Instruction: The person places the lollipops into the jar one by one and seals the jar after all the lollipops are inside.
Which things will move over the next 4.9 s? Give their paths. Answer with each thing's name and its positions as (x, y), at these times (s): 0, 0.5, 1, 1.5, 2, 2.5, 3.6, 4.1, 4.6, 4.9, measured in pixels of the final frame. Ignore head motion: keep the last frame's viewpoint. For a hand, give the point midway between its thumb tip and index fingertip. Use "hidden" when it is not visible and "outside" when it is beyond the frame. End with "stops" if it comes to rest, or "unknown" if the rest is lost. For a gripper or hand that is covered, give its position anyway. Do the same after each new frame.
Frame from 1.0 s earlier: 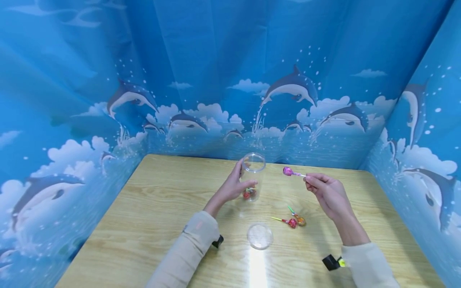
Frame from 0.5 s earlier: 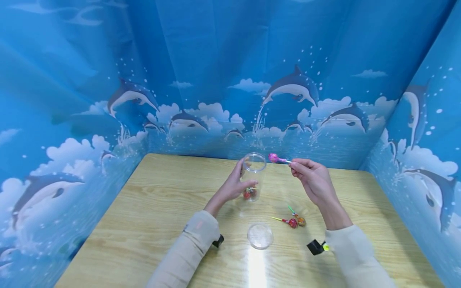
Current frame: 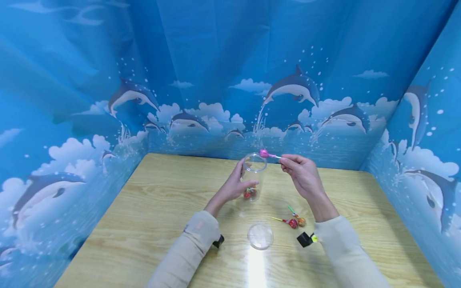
pink lollipop: (266, 154) (258, 155) (256, 188) stops
right hand: (280, 157) (271, 156) (265, 155) (278, 159) (291, 175) (299, 195) (300, 215) (307, 221) (305, 218) (313, 222)

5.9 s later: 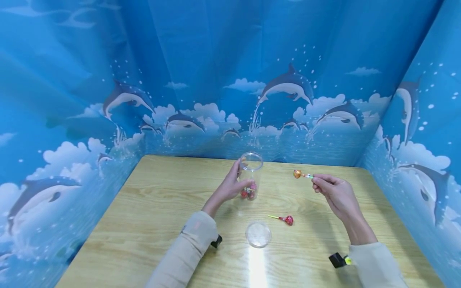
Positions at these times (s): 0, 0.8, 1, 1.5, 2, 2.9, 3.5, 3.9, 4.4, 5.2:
orange lollipop with green stick: (300, 174) (265, 156) (260, 155) (253, 156) (254, 188) stops
right hand: (312, 177) (277, 158) (272, 156) (265, 155) (262, 154) (290, 181) (293, 206) (291, 214) (292, 220) (294, 219)

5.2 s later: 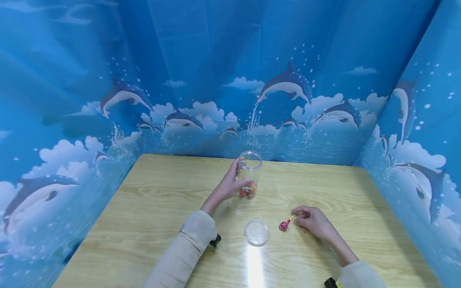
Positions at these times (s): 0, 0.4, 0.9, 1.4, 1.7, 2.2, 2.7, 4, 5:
red lollipop with yellow stick: (285, 225) (283, 224) (289, 217) (302, 193) (303, 181) (287, 167) (267, 156) (248, 162) hidden
right hand: (292, 218) (293, 222) (300, 217) (316, 197) (318, 185) (301, 169) (280, 158) (252, 151) (272, 160)

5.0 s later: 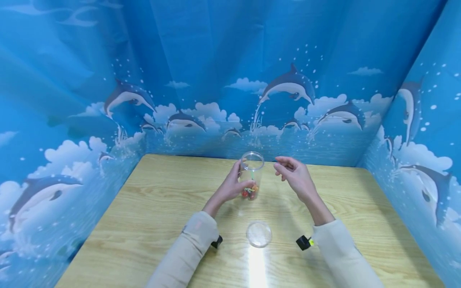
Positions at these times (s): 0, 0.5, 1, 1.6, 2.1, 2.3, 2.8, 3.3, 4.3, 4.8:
clear round plastic jar lid: (259, 234) (259, 234) (259, 234) (259, 234) (259, 235) (258, 235) (270, 212) (278, 176) (277, 163) (278, 163)
right hand: (274, 161) (279, 183) (272, 209) (265, 230) (262, 237) (261, 237) (273, 213) (281, 176) (278, 163) (280, 162)

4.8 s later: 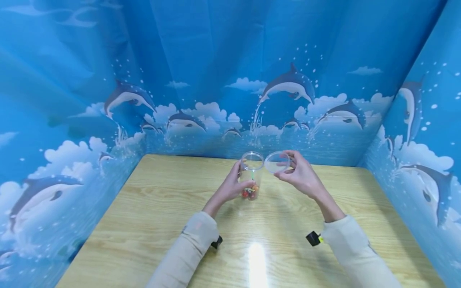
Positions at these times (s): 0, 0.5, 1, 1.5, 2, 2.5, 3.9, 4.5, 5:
clear round plastic jar lid: (277, 162) (273, 156) (261, 153) (254, 157) stops
right hand: (279, 162) (272, 154) (260, 152) (253, 157) (251, 159) (253, 160) (258, 157) (259, 163) (263, 159)

